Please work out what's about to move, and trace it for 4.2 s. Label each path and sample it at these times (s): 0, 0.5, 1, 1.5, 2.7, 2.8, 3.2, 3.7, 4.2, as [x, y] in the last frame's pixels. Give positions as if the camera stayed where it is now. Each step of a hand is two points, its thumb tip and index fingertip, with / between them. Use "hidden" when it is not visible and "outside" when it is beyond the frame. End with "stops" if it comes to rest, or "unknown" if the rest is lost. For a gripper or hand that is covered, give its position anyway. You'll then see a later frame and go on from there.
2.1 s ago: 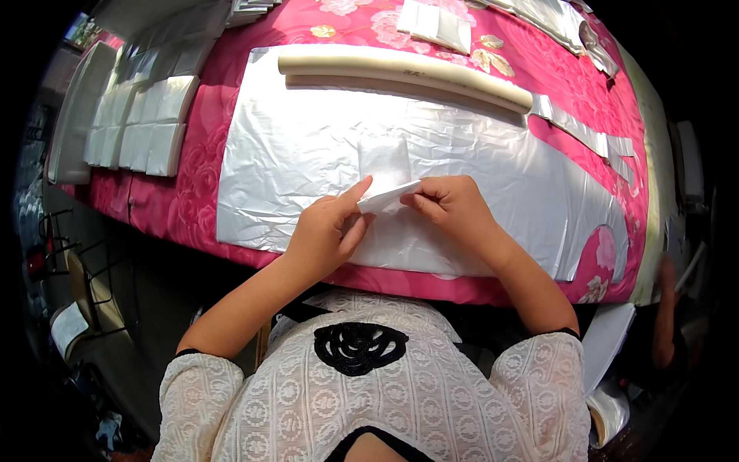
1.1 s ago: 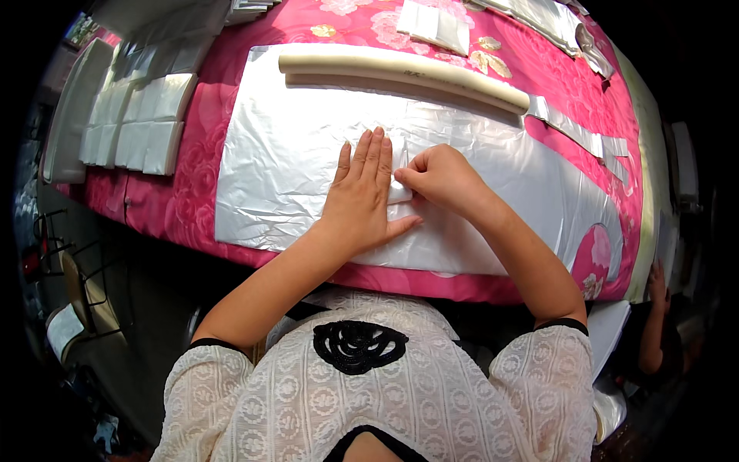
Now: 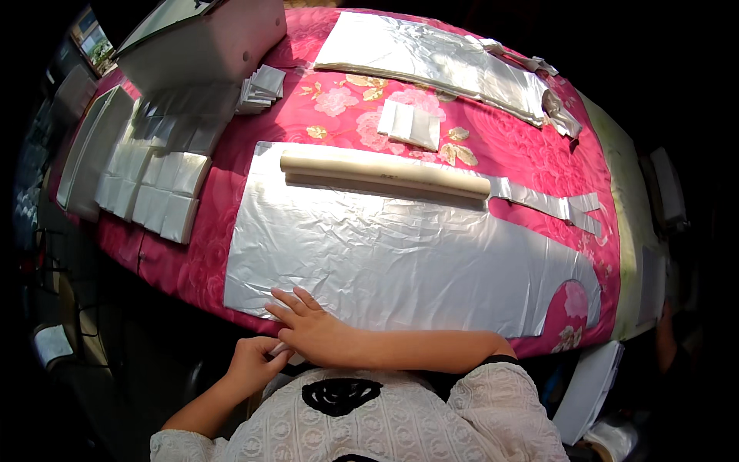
folded white plastic apron: [289, 352] [431, 135] [404, 132] hidden hidden hidden hidden hidden hidden
stack of folded white aprons: [409, 124] [409, 124] [403, 121] [352, 212] [168, 193] [143, 181] [148, 171] stops
left hand: [288, 353]/[288, 352] [365, 131]/[356, 119] [401, 121]/[382, 120] [348, 247]/[322, 166] [175, 205]/[178, 201] [149, 189]/[153, 190] [148, 174]/[150, 177] [143, 163]/[153, 163] [110, 234]/[119, 238]
right hand: [293, 347]/[286, 335] [438, 132]/[441, 135] [406, 132]/[417, 132] [358, 229]/[362, 214] [323, 257]/[315, 229] [321, 262]/[315, 236] [323, 268]/[317, 246] stops

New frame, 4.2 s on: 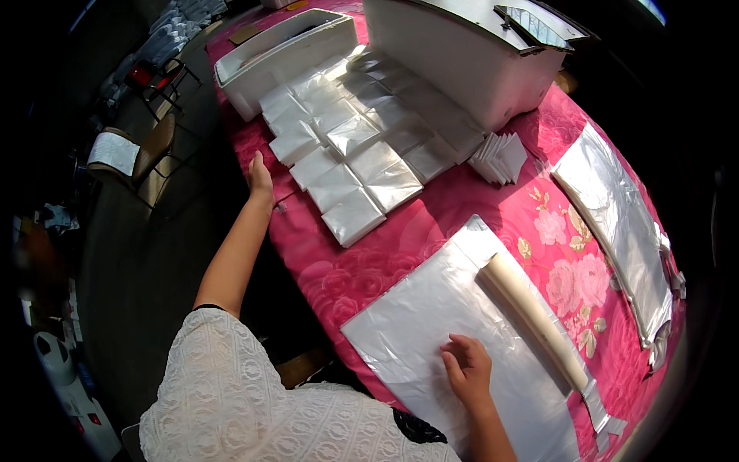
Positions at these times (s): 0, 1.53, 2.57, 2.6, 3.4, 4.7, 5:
stack of folded white aprons: [500, 157] [496, 157] [493, 166] [493, 166] [490, 246] [460, 360] [463, 366]
left hand: [257, 148]/[262, 154] [496, 209]/[477, 181] [498, 197]/[475, 166] [499, 198]/[476, 166] [489, 285]/[454, 192] [434, 360]/[452, 340] [439, 371]/[461, 350]
right hand: [445, 355]/[451, 339] [522, 159]/[530, 137] [504, 174]/[512, 158] [503, 174]/[511, 159] [488, 268]/[503, 257] [459, 374]/[465, 349] [518, 220]/[524, 201]

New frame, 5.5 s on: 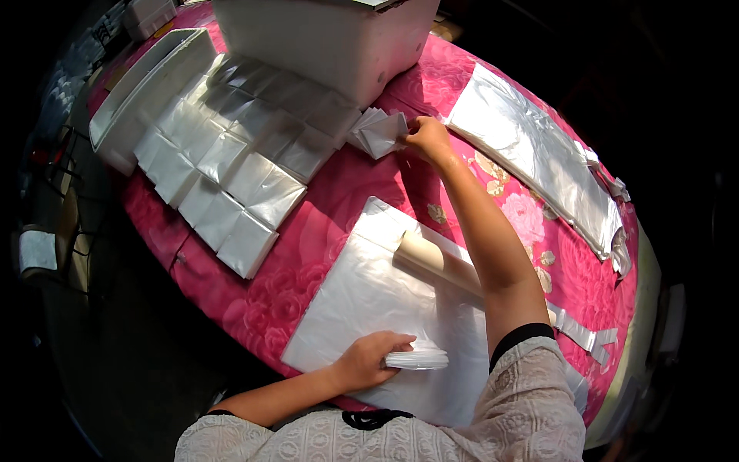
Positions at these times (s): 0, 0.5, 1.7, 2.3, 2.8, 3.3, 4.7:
cream plastic pipe: [473, 278] [473, 278] [473, 278] [473, 278] [473, 278] [499, 304] [520, 406]
stack of folded white aprons: [416, 358] [412, 352] [186, 216] [194, 197] [193, 189] [190, 196] [190, 196]
small bunch of folded white aprons: [387, 133] [421, 323] hidden hidden hidden hidden hidden
thin white plastic apron: [450, 335] [450, 335] [450, 335] [450, 335] [450, 335] [450, 335] [498, 387]
left hand: [398, 365]/[414, 339] [404, 355]/[379, 296] [176, 232]/[178, 221] [180, 192]/[190, 192] [165, 177]/[187, 172] [336, 305]/[339, 268] [510, 407]/[505, 397]
right hand: [400, 141]/[404, 129] [430, 327]/[431, 320] [399, 360]/[398, 338] [397, 359]/[396, 341] [394, 362]/[393, 343] [526, 342]/[539, 319] [482, 429]/[491, 422]

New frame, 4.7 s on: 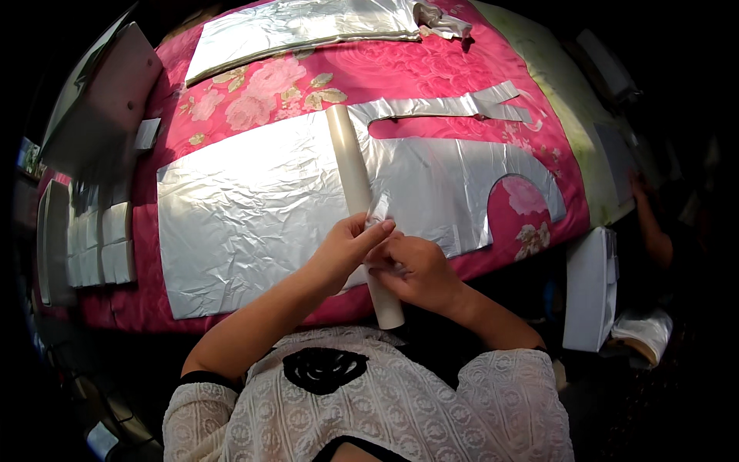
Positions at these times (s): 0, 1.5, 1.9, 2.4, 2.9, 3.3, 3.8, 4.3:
cream plastic pipe: [361, 208] [361, 208] [361, 208] [361, 208] [361, 208] [363, 231] [207, 266] [181, 270]
thin white plastic apron: [318, 214] [305, 212] [307, 208] [294, 203] [266, 210] [249, 221] [208, 236] [180, 230]
left hand: [389, 229]/[390, 224] [365, 247]/[356, 200] [364, 247]/[353, 202] [365, 248]/[356, 203] [370, 239]/[357, 198] [318, 273]/[303, 223] [194, 318]/[182, 294] [223, 344]/[208, 320]
right hand: [377, 274]/[378, 260] [385, 231]/[398, 239] [406, 87]/[391, 94] [330, 59]/[319, 50] [211, 301]/[191, 253] [382, 268]/[369, 226] [212, 302]/[198, 279] [172, 267]/[171, 221]

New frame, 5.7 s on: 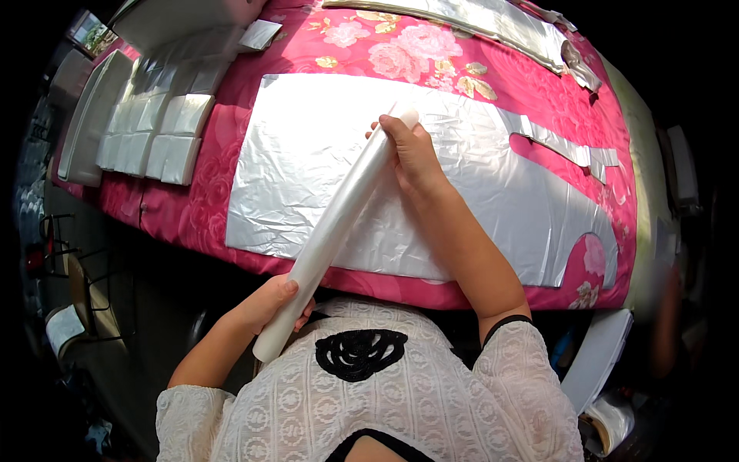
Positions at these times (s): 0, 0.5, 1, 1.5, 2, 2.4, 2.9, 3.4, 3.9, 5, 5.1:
cream plastic pipe: [333, 231] [326, 241] [309, 273] [346, 248] [388, 200] [385, 220] [454, 166] [399, 111] stops
thin white plastic apron: [351, 199] [347, 209] [411, 161] [392, 180] [394, 168] [388, 176] [385, 195] [382, 194] [381, 221] [389, 180] [387, 177]
left hand: [294, 282]/[321, 289] [283, 299]/[319, 299] [268, 337]/[290, 327] [293, 264]/[303, 237] [376, 302]/[396, 240] [390, 319]/[401, 260] [372, 298]/[394, 252] [366, 295]/[394, 273] [353, 290]/[380, 263] [401, 251]/[384, 190] [398, 250]/[381, 190]
right hand: [381, 117]/[384, 116] [390, 120]/[391, 129] [472, 89]/[471, 96] [439, 90]/[439, 93] [428, 81]/[428, 77] [399, 237]/[381, 205] [472, 189]/[465, 151] [410, 121]/[393, 98] [397, 251]/[379, 229] [397, 193]/[406, 192] [401, 200]/[412, 167]

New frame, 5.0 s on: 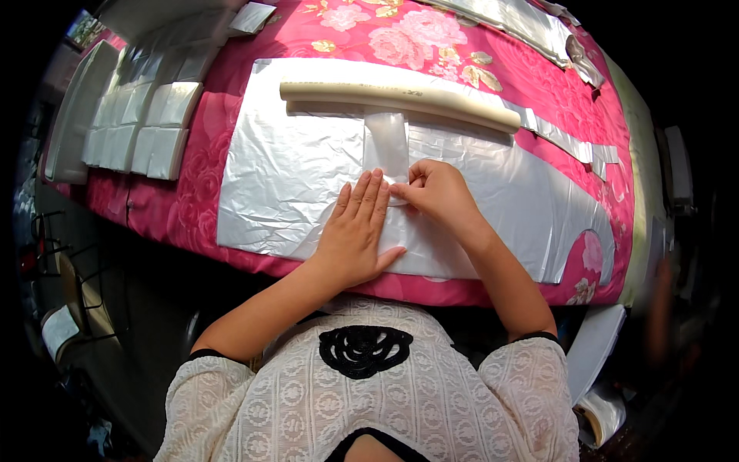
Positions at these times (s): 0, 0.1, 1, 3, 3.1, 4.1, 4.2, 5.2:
cream plastic pipe: [401, 99] [401, 99] [401, 99] [401, 99] [401, 99] [457, 206] [464, 210] hidden
thin white plastic apron: [387, 171] [385, 168] [382, 223] [323, 196] [353, 76] [387, 42] stops
left hand: [401, 247]/[384, 182] [398, 245]/[381, 183] [363, 271]/[383, 237] [289, 275]/[286, 252] [291, 273]/[286, 248] [464, 265]/[479, 207] [471, 263]/[484, 206] unknown
right hand: [397, 186]/[406, 184] [401, 193]/[413, 158] [405, 238]/[389, 232] [334, 180]/[339, 173] [370, 74]/[371, 76] [487, 240]/[493, 210] [524, 224]/[532, 198] [599, 233]/[605, 237]

